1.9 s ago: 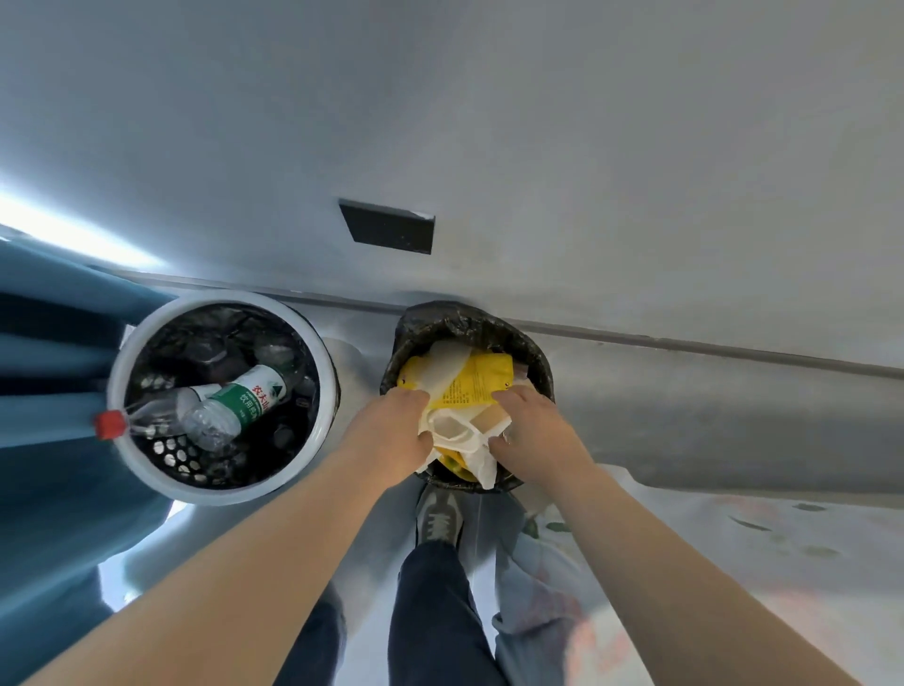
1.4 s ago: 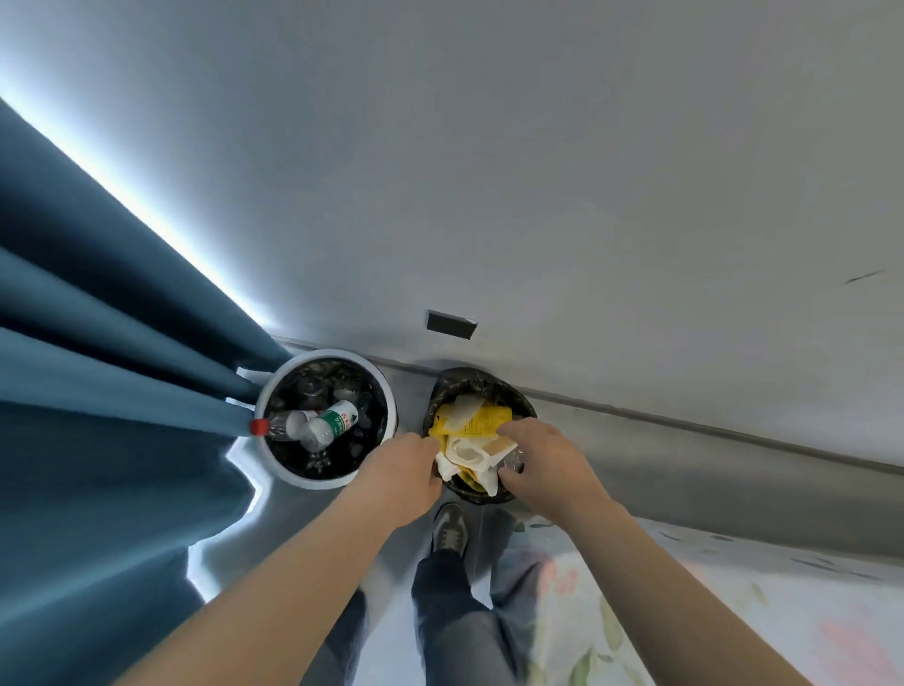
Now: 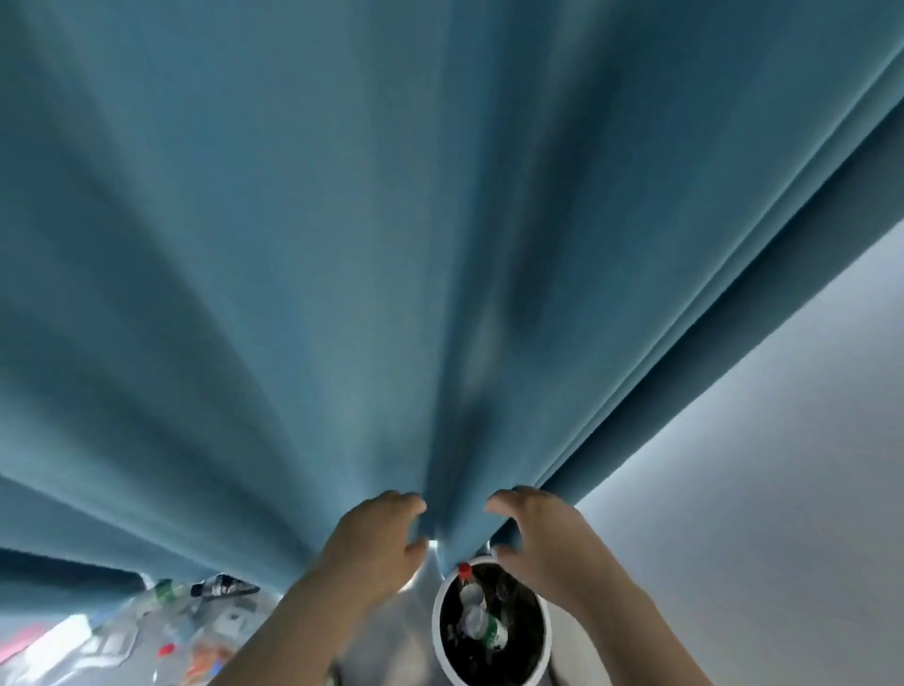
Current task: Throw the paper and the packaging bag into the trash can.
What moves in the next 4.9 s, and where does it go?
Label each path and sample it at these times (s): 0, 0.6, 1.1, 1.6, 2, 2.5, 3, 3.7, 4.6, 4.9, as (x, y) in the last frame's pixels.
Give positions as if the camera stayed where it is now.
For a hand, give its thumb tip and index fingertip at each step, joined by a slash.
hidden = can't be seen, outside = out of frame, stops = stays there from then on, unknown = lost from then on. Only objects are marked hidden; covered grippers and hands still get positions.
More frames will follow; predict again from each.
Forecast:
left hand: (430, 521)/(429, 489) outside/(83, 666) outside outside outside outside unknown
right hand: (497, 535)/(479, 494) (167, 641)/(135, 603) outside outside outside outside outside outside outside outside

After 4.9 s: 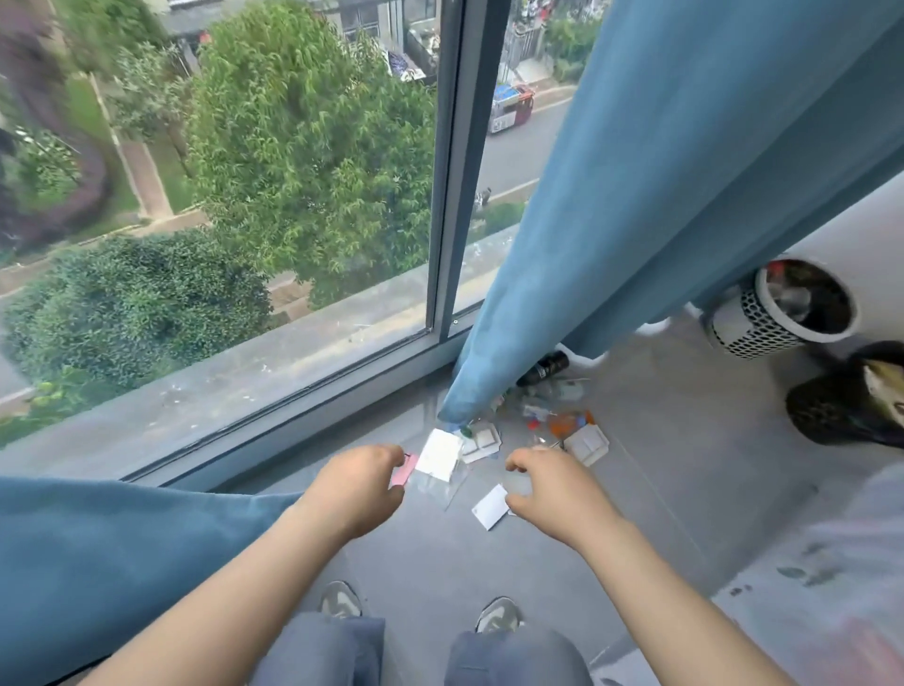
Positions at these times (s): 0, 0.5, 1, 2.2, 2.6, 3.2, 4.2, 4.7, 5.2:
pink wrapper with frosted plastic bag: (404, 470) (404, 470) (404, 470) (403, 469) (401, 474) (432, 477) (411, 472) (398, 473) (398, 477)
clear shiny plastic bag: (439, 455) (439, 455) (439, 455) (437, 458) (444, 470) (483, 492) (470, 467) (449, 494) (446, 491)
white and blue packaging cards: (479, 441) (479, 441) (479, 441) (479, 441) (479, 441) (479, 441) (479, 441) (437, 464) (433, 461)
left hand: (402, 471)/(407, 451) (411, 461)/(412, 453) (412, 456)/(413, 444) (405, 475)/(393, 464) (396, 473)/(390, 476) (428, 478)/(426, 479) (408, 477)/(400, 453) (398, 480)/(386, 458) (398, 483)/(388, 462)
right hand: (513, 491)/(504, 464) (478, 464)/(473, 451) (459, 465)/(454, 456) (442, 459)/(449, 430) (456, 464)/(455, 454) (493, 484)/(493, 477) (471, 456)/(476, 443) (452, 479)/(458, 468) (441, 476)/(453, 456)

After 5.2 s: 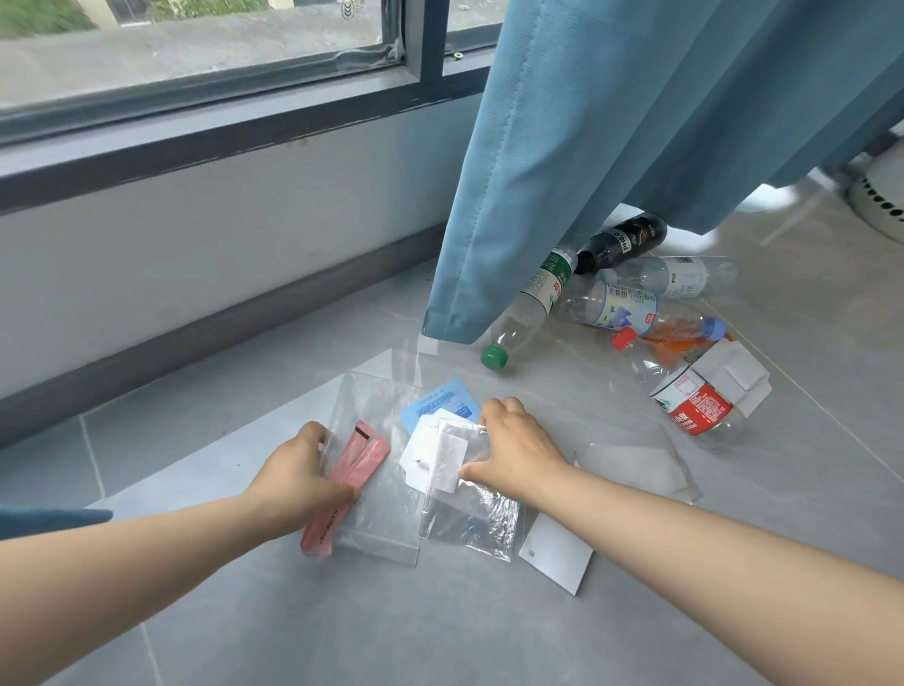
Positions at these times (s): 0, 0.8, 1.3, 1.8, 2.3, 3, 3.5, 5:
pink wrapper with frosted plastic bag: (353, 474) (366, 462) (408, 451) (519, 472) (596, 490) (584, 508) (569, 514) hidden
clear shiny plastic bag: (472, 502) (480, 494) (582, 466) (749, 539) (688, 503) (679, 511) (690, 514) hidden
white and blue packaging cards: (436, 436) (457, 418) (584, 377) (745, 451) (688, 430) (696, 436) (729, 430) hidden
white rectangular paper: (557, 552) (557, 552) (557, 552) (557, 552) (557, 552) (601, 529) (592, 482) hidden
left hand: (353, 489)/(328, 441) (369, 477)/(343, 429) (407, 460)/(383, 447) (512, 486)/(518, 472) (613, 484)/(573, 475) (589, 506)/(582, 441) (586, 493)/(556, 454) unknown
right hand: (459, 465)/(483, 419) (468, 463)/(494, 417) (576, 433)/(598, 395) (739, 512)/(748, 480) (673, 478)/(677, 428) (667, 485)/(686, 450) (692, 482)/(726, 402) unknown

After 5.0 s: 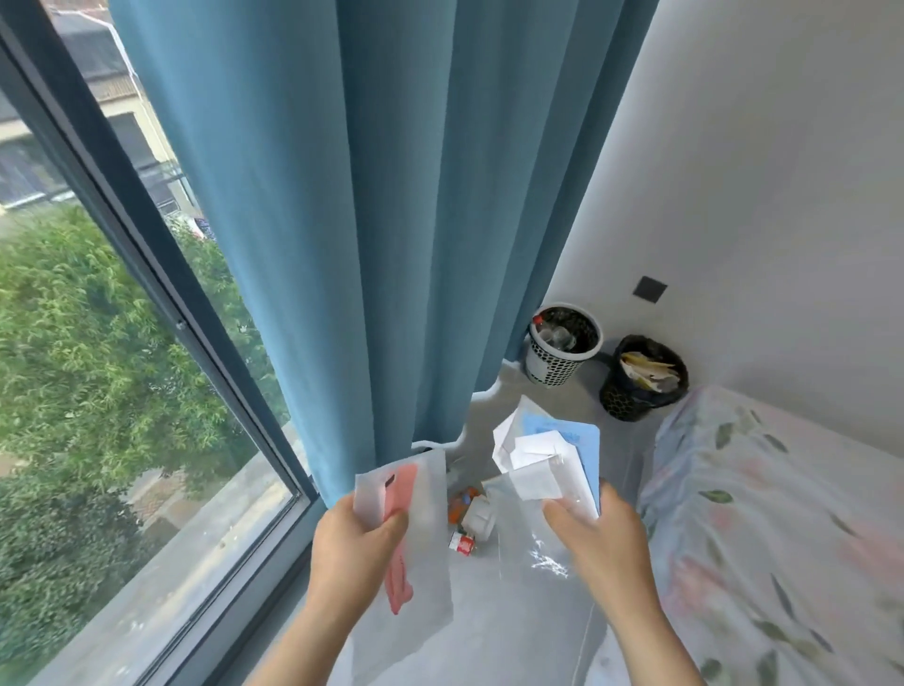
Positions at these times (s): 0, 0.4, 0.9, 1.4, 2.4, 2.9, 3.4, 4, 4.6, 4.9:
pink wrapper with frosted plastic bag: (400, 537) (518, 520) (696, 468) (682, 344) (681, 232) (675, 220) (629, 238) (602, 291) (593, 317) (587, 320)
clear shiny plastic bag: (534, 521) (683, 533) (852, 485) (819, 362) (782, 227) (751, 231) (694, 241) (643, 295) (625, 319) (613, 326)
white and blue packaging cards: (551, 453) (726, 450) outside (848, 298) (799, 188) (761, 196) (698, 213) (646, 272) (631, 299) (620, 307)
white rectangular paper: (420, 516) (545, 504) (717, 454) (698, 337) (689, 228) (681, 221) hidden hidden hidden hidden
left hand: (391, 511)/(388, 536) (504, 470)/(495, 501) (677, 425)/(684, 450) (672, 319)/(686, 322) (677, 218)/(680, 217) (668, 211)/(676, 207) (626, 229)/(624, 229) (596, 284)/(595, 282) (588, 309)/(584, 309) (582, 312)/(579, 312)
right hand: (551, 503)/(558, 501) (712, 517)/(725, 514) (881, 471)/(898, 474) (834, 353)/(840, 346) (792, 221)/(796, 224) (761, 229)/(767, 229) (702, 238)/(706, 238) (649, 288)/(651, 287) (630, 313)/(633, 314) (618, 319)/(622, 320)

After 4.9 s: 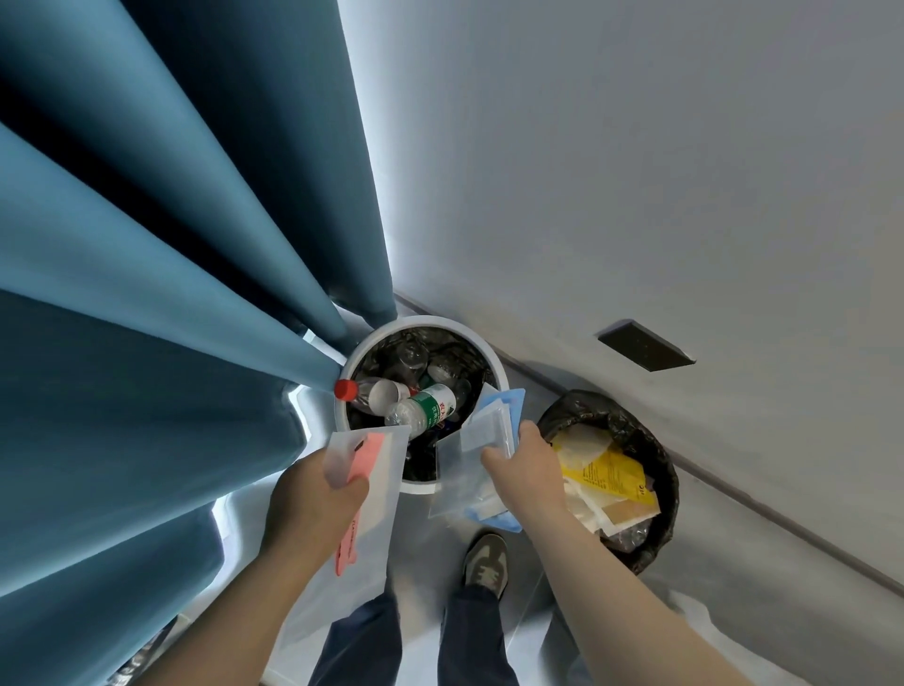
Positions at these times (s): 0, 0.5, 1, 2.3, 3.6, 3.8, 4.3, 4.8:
pink wrapper with frosted plastic bag: (357, 512) (406, 500) (499, 502) (558, 486) (583, 475) (580, 485) (603, 471) (668, 478)
clear shiny plastic bag: (470, 467) (543, 494) (582, 513) (593, 495) hidden hidden hidden hidden
white and blue packaging cards: (499, 414) (571, 446) (626, 488) (626, 477) (649, 481) stops
left hand: (356, 467)/(348, 466) (409, 459)/(404, 460) (499, 470)/(505, 475) (561, 455)/(558, 462) (555, 472)/(549, 456) (552, 477)/(545, 454) (562, 477)/(560, 462) (591, 493)/(580, 480)
right hand: (488, 444)/(504, 435) (569, 482)/(574, 467) (615, 504)/(628, 503) (610, 495)/(641, 515) (583, 508)/(590, 466) (574, 519)/(585, 481) (599, 500)/(604, 467) (678, 522)/(660, 485)

